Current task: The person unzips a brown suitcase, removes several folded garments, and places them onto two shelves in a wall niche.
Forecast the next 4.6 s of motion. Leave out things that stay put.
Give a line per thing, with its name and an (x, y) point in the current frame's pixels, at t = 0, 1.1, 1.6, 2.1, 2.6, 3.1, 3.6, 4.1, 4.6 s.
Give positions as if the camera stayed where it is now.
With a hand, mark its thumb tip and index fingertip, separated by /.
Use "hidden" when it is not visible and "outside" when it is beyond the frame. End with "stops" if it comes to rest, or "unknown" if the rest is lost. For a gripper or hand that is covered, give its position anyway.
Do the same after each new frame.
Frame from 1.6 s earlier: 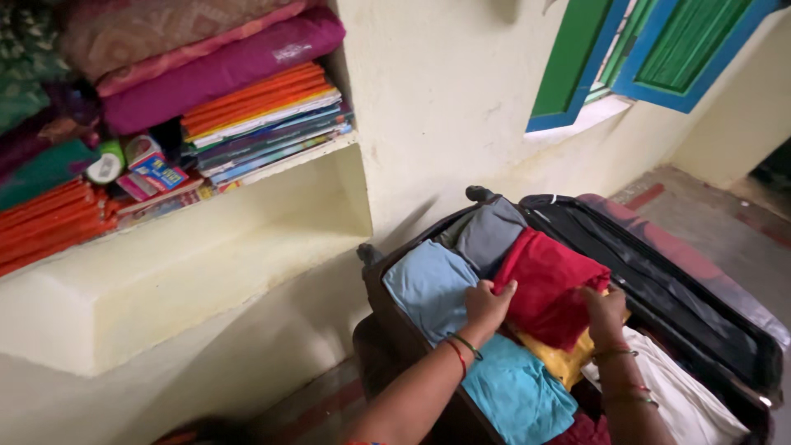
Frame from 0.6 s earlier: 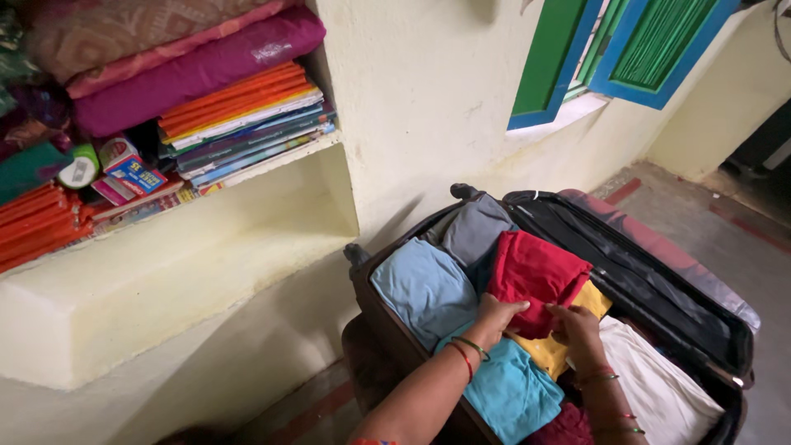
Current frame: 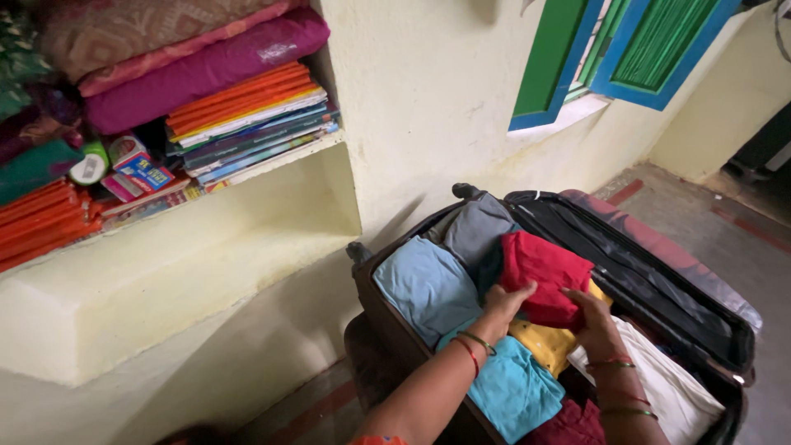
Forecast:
red folded garment: (544, 278) (285, 218) (275, 211) stops
light blue folded garment: (426, 287) (426, 287) (426, 287) (446, 294) (451, 309) (415, 298) (323, 250) (311, 227) (311, 227)
left hand: (535, 283)/(514, 286) (284, 232)/(279, 226) (328, 286)/(309, 270) (423, 284)/(400, 256) (430, 310)/(428, 296) (385, 295)/(384, 273) (289, 234)/(279, 230) (321, 280)/(299, 251) (397, 302)/(390, 277)
right hand: (566, 288)/(561, 283) (326, 228)/(343, 203) (418, 294)/(420, 284) (484, 337)/(492, 322) (456, 302)/(455, 281) (428, 268)/(418, 256) (330, 225)/(339, 211) (348, 271)/(348, 255) (457, 317)/(473, 291)

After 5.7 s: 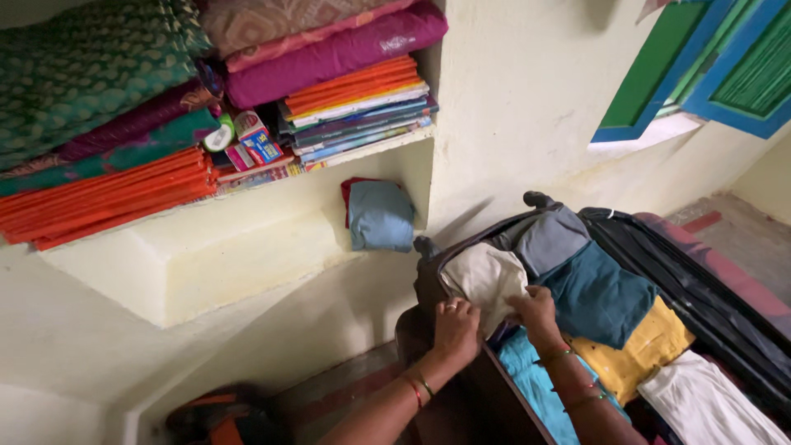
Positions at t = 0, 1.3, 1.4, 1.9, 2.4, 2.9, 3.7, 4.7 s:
beige folded garment: (486, 282) (479, 248) (465, 254) (390, 218) (385, 211) (361, 208) stops
dark teal folded garment: (598, 294) (598, 294) (598, 294) (598, 294) (598, 294) (583, 290) (585, 280) (581, 282)
left hand: (480, 329)/(477, 316) (433, 262)/(462, 267) (437, 252)/(439, 241) (361, 214)/(359, 208) (389, 221)/(370, 209) (541, 279)/(533, 264) (564, 318)/(557, 282) (537, 283)/(531, 282)
right hand: (509, 299)/(517, 294) (501, 277)/(500, 251) (483, 279)/(480, 250) (402, 220)/(398, 198) (419, 230)/(420, 217) (602, 289)/(614, 277) (580, 294)/(589, 300) (570, 297)/(591, 306)

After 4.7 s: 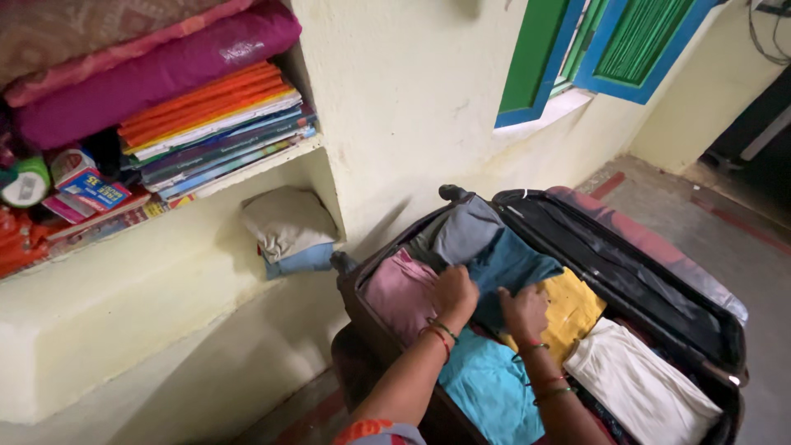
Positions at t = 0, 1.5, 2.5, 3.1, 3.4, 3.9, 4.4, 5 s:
dark teal folded garment: (509, 271) (295, 234) (274, 222) stops
yellow dotted folded garment: (564, 310) (564, 310) (564, 310) (554, 307) (556, 297) (543, 295) (354, 278) (288, 212)
left hand: (468, 279)/(462, 278) (283, 247)/(256, 232) (503, 313)/(497, 297) (520, 307)/(508, 298) (530, 295)/(530, 298) (516, 313)/(518, 288) (332, 302)/(328, 286) (309, 260)/(276, 233)
right hand: (501, 287)/(523, 293) (318, 230)/(308, 206) (581, 350)/(578, 352) (551, 356)/(552, 359) (566, 328)/(561, 329) (557, 338)/(560, 313) (374, 283)/(379, 247) (305, 243)/(308, 220)

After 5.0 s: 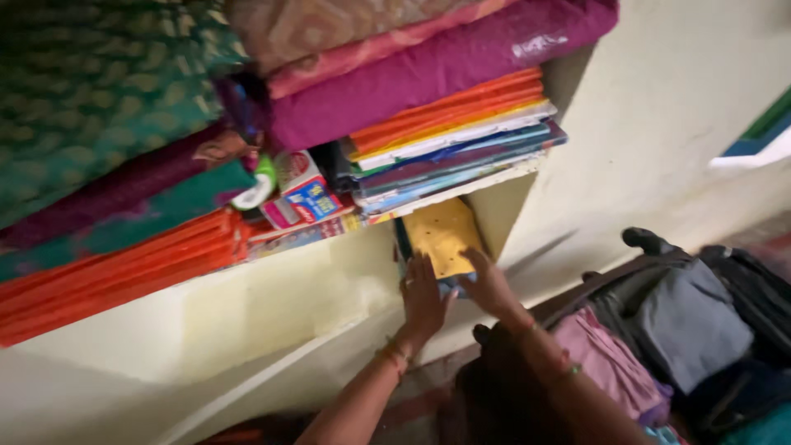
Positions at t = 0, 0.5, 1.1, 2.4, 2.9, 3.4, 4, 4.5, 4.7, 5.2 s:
white folded garment: outside outside outside outside (370, 286) (379, 304) stops
left hand: (454, 293)/(424, 257) (660, 432)/(658, 399) outside (569, 443)/(565, 410) (350, 269)/(318, 271) (461, 369)/(444, 332) outside outside outside outside
right hand: (457, 276)/(463, 249) outside outside outside/(597, 427) (398, 286)/(415, 251) (569, 409)/(565, 392) outside outside outside outside

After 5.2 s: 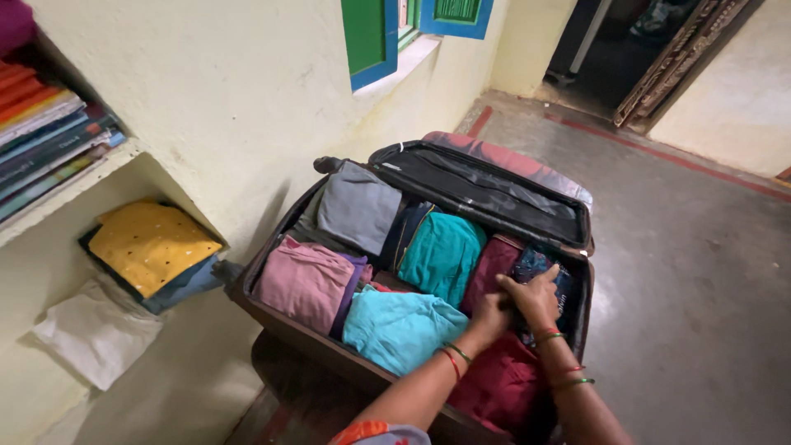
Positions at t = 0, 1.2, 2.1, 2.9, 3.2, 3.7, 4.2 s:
navy patterned folded garment: (540, 282) (253, 342) (73, 324) stops
maroon folded garment with zipper: (489, 272) (489, 272) (489, 272) (519, 285) (527, 277) (517, 295) (455, 299)
left hand: (510, 307)/(511, 303) (246, 356)/(254, 338) (160, 330)/(99, 328) (486, 306)/(469, 295) (509, 301)/(490, 286) (504, 277)/(517, 285) (414, 287)/(430, 282)
right hand: (503, 280)/(562, 269) (319, 317)/(315, 302) (280, 279)/(279, 270) (507, 329)/(543, 306) (502, 313)/(517, 283) (499, 335)/(504, 301) (492, 286)/(483, 277)

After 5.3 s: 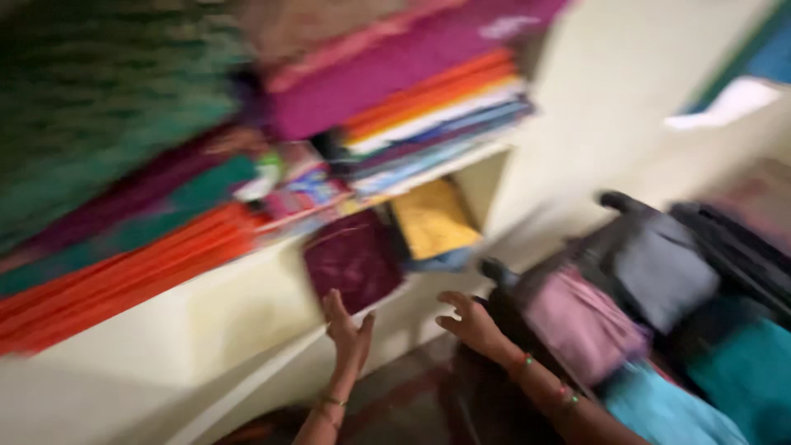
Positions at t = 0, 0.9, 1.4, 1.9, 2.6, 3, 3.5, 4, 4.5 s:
royal blue folded garment: hidden outside outside outside outside outside outside (542, 410) (350, 267)
left hand: (372, 312)/(334, 291) outside/(749, 431) outside/(770, 429) (761, 431)/outside (743, 423)/(730, 416) (756, 428)/(743, 415) (748, 408)/outside (526, 406)/(518, 364) (332, 264)/(295, 255)
right hand: (441, 321)/(442, 299) outside outside outside outside outside outside (565, 403)/(555, 374) (383, 272)/(393, 239)

